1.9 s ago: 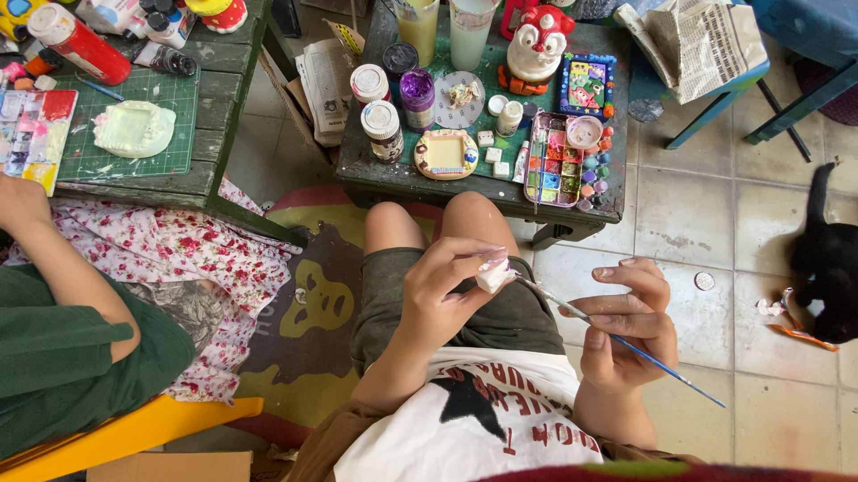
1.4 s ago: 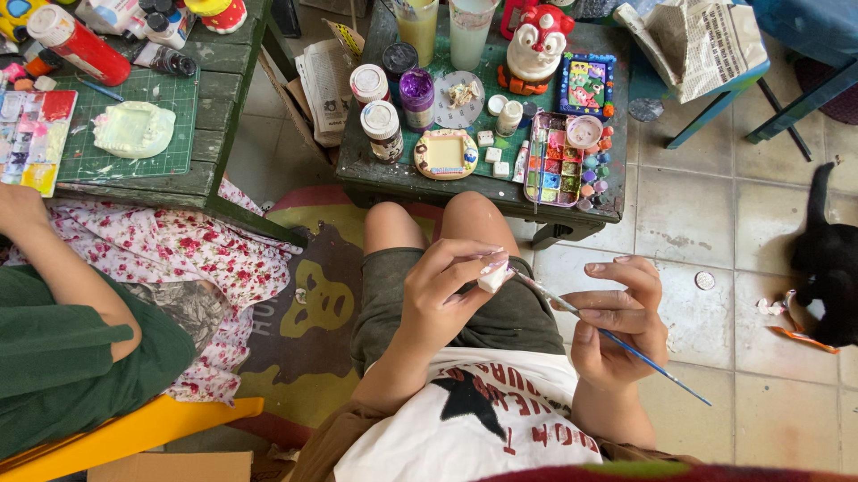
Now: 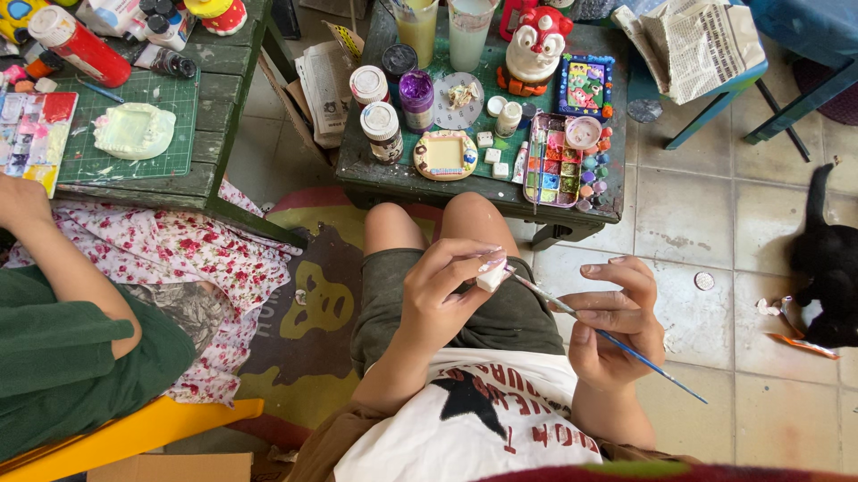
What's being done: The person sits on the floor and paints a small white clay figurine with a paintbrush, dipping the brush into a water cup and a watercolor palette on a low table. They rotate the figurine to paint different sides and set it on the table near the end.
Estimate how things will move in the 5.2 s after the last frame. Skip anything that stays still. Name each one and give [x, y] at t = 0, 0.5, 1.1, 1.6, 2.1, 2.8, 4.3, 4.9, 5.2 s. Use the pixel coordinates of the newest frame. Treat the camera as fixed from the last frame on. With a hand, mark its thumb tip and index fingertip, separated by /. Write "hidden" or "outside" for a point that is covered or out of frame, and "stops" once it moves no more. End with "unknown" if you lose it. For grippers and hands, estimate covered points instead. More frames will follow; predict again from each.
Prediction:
blue-handled paintbrush: [606, 336] [624, 336] [600, 333] [605, 335] [603, 333] [606, 333] [600, 328] [622, 324] [607, 323]
right hand: [579, 311]/[591, 314] [597, 316]/[611, 315] [572, 308]/[590, 312] [578, 311]/[595, 312] [575, 308]/[590, 312] [578, 307]/[593, 311] [574, 306]/[586, 307] [596, 305]/[606, 304] [579, 302]/[594, 303]

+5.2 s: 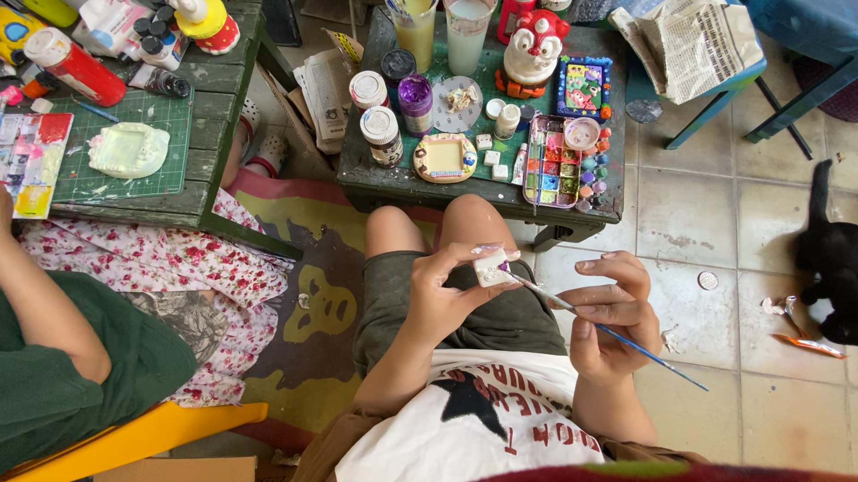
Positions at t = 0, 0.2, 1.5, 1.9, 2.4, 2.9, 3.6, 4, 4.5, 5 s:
small white clay figurine: [492, 269] [492, 269] [469, 225] [437, 214] [442, 216] [446, 217] [476, 206] [544, 240] [571, 279] [562, 283]
blue-handled paintbrush: [606, 329] [610, 331] [611, 244] [538, 159] [471, 111] [461, 110] [574, 193] [668, 315] [669, 388] [658, 378]
left hand: [511, 283]/[489, 252] [510, 286]/[490, 252] [482, 243]/[474, 206] [453, 221]/[444, 196] [457, 221]/[444, 197] [460, 221]/[452, 201] [489, 218]/[484, 184] [554, 255]/[558, 211] [578, 300]/[591, 253] [568, 301]/[579, 254]
right hand: [578, 309]/[593, 310] [581, 311]/[596, 312] [605, 244]/[607, 240] [537, 161]/[536, 154] [458, 114]/[462, 109] [449, 113]/[453, 109] [592, 199]/[582, 194] [658, 308]/[664, 300] [647, 363]/[655, 363] [636, 353]/[645, 353]

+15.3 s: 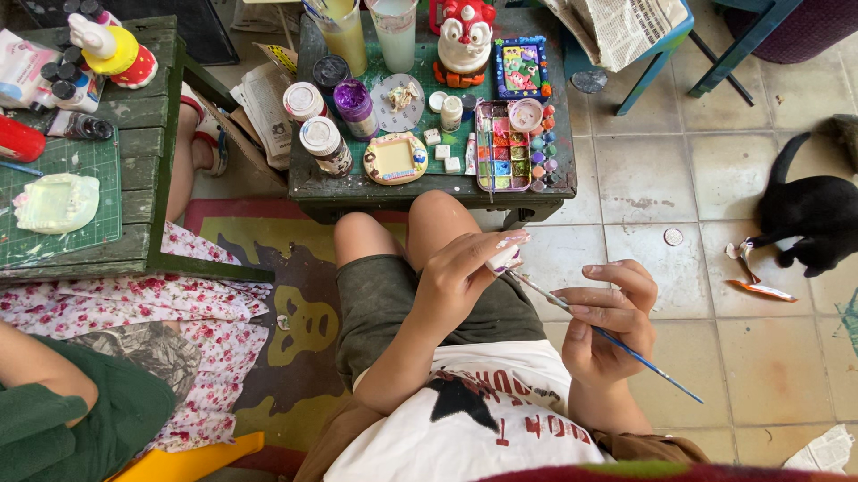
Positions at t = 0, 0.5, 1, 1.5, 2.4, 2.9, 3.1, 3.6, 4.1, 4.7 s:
blue-handled paintbrush: [605, 336] [605, 337] [596, 337] [607, 322] [607, 320] [622, 311] [619, 313] [614, 316] [617, 317] [601, 326]
left hand: [508, 261]/[516, 230] [506, 262]/[514, 231] [505, 263]/[512, 227] [512, 267]/[506, 230] [514, 272]/[508, 231] [507, 280]/[513, 239] [503, 284]/[511, 244] [504, 285]/[513, 244] [506, 278]/[514, 237] [506, 265]/[511, 223]
right hand: [572, 310]/[581, 311] [572, 311]/[582, 312] [566, 308]/[574, 312] [582, 302]/[591, 301] [585, 300]/[592, 299] [606, 305]/[613, 296] [598, 301]/[606, 295] [588, 296]/[596, 295] [594, 301]/[603, 297] [573, 301]/[582, 305]

